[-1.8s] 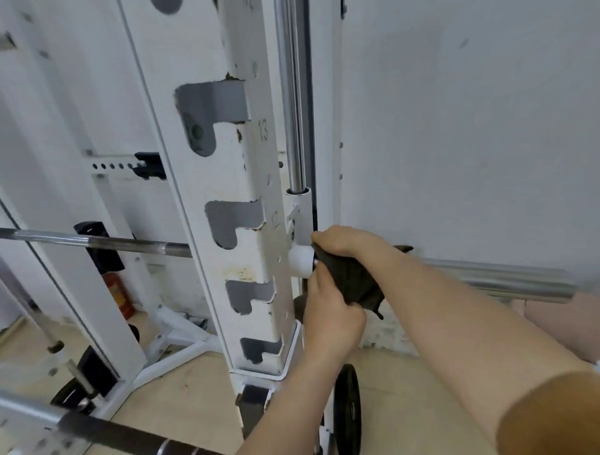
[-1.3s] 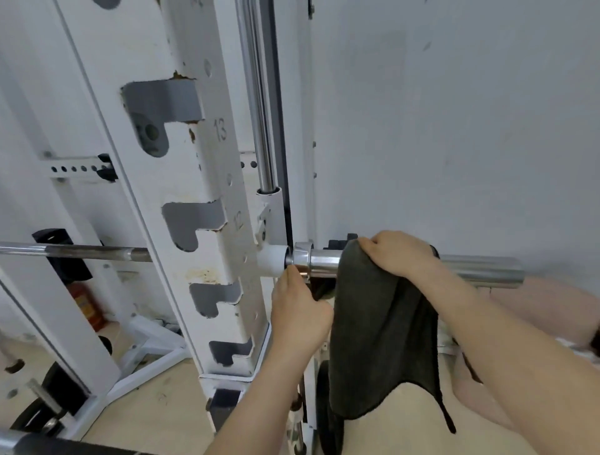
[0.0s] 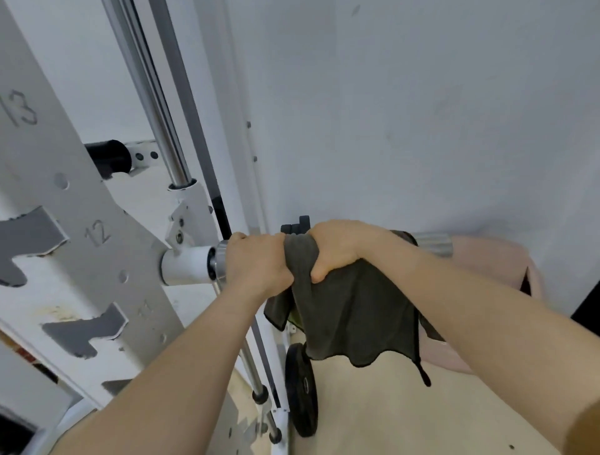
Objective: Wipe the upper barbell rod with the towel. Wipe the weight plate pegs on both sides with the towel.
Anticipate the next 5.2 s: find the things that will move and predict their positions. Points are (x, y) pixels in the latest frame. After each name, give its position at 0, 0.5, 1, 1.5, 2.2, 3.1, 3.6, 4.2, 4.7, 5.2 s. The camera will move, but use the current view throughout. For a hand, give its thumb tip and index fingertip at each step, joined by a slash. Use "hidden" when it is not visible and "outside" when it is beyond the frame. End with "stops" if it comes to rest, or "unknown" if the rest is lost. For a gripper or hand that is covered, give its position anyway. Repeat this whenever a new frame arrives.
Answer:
green and gray towel: (352, 302) (425, 290) (343, 309) (327, 310) (307, 317) outside hidden outside outside outside
left hand: (280, 265)/(285, 256) (268, 280)/(275, 268) (281, 268)/(281, 255) (242, 261)/(245, 225) (249, 306)/(241, 261) outside unknown
right hand: (312, 283)/(311, 260) (404, 261)/(409, 243) (305, 285)/(306, 260) (286, 278)/(289, 253) (254, 281)/(250, 241) unknown

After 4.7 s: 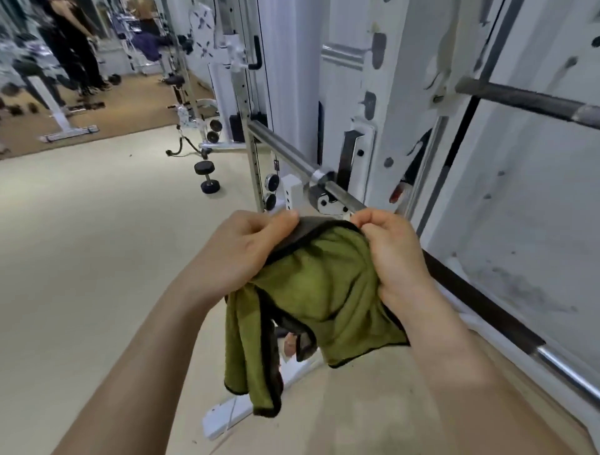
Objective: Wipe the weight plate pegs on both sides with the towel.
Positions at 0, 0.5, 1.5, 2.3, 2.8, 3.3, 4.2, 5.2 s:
green and gray towel: (309, 291) (244, 163) (296, 60) (320, 82) (367, 65) (366, 93) (360, 87) (354, 94)
left hand: (304, 206)/(280, 255) (209, 153)/(220, 151) (292, 66)/(298, 71) (343, 46)/(338, 42) (368, 65)/(382, 35) (399, 50)/(388, 64) (371, 75)/(373, 59) (362, 75)/(376, 55)
right hand: (360, 238)/(346, 231) (269, 92)/(259, 85) (318, 16)/outside (321, 89)/(332, 96) (386, 28)/(385, 34) (403, 47)/(415, 39) (398, 90)/(415, 60) (402, 88)/(418, 59)

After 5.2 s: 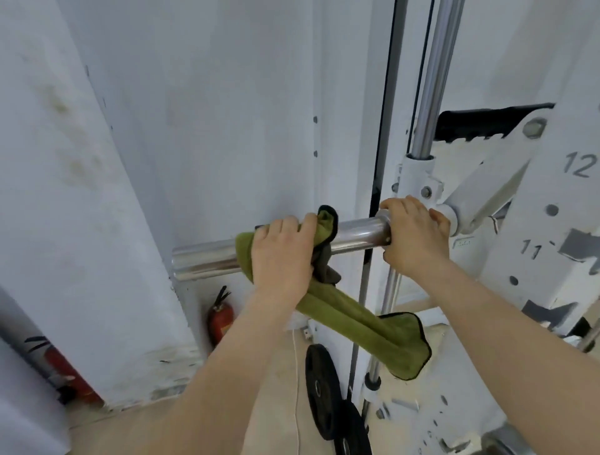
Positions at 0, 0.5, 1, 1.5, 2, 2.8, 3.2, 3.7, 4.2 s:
green and gray towel: (323, 291) (151, 319) (239, 279) (256, 285) (268, 275) (286, 293) (321, 280) (319, 266) (346, 255)
left hand: (300, 257)/(306, 222) (166, 286)/(170, 271) (177, 234)/(198, 264) (181, 254)/(196, 243) (184, 256)/(198, 246) (189, 248)/(204, 235) (247, 244)/(242, 243) (265, 233)/(252, 254) (314, 210)/(295, 242)
right hand: (394, 245)/(383, 205) (150, 336)/(178, 259) (181, 208)/(212, 166) (232, 207)/(245, 222) (244, 217)/(261, 237) (271, 224)/(284, 237) (326, 208)/(338, 233) (324, 210)/(335, 232) (355, 244)/(353, 222)

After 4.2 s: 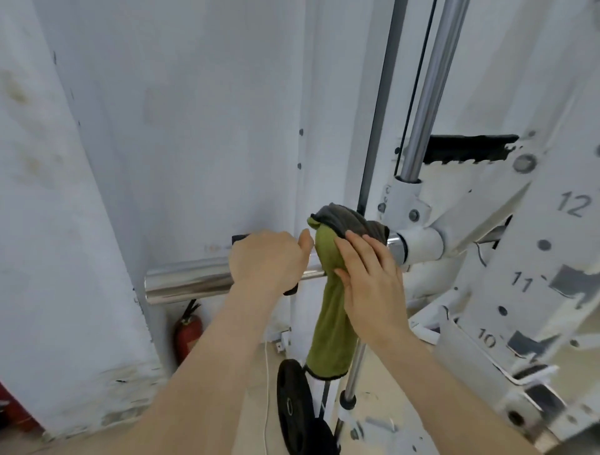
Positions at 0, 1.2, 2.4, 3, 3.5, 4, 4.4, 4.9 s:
green and gray towel: (336, 277) (384, 296) (348, 281) (323, 296) (237, 313) (217, 332) (210, 325) (101, 326)
left hand: (305, 229)/(283, 262) (291, 237)/(276, 249) (288, 289)/(285, 279) (273, 271)/(261, 249) (205, 239)/(199, 266) (162, 248)/(162, 287) (153, 271)/(164, 252) (24, 254)/(44, 257)
right hand: (345, 265)/(344, 242) (337, 237)/(345, 245) (356, 259)/(351, 238) (323, 288)/(308, 271) (246, 271)/(241, 252) (212, 285)/(207, 264) (199, 302)/(202, 277) (248, 252)/(248, 230)

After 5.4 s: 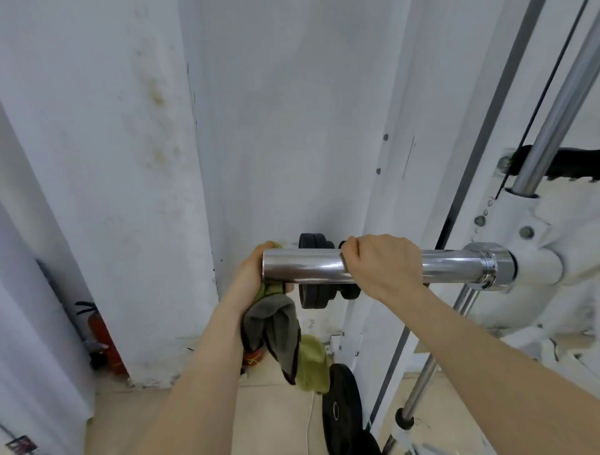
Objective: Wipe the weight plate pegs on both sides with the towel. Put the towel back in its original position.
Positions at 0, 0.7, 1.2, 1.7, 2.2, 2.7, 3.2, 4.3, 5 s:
green and gray towel: (281, 333) (315, 358) (404, 347) (464, 319) (432, 386) (392, 433) (258, 427) outside (181, 389)
left hand: (277, 245)/(285, 258) (393, 253)/(341, 295) (396, 245)/(375, 240) (474, 262)/(465, 244) (447, 390)/(464, 381) (361, 358)/(352, 349) (195, 393)/(223, 414) outside (79, 359)/(87, 364)
right hand: (357, 245)/(362, 259) (333, 386)/(316, 349) (419, 283)/(408, 272) (506, 309)/(518, 264) (440, 339)/(442, 320) (381, 348)/(384, 296) (275, 329)/(268, 293) (189, 385)/(179, 389) (262, 344)/(256, 339)

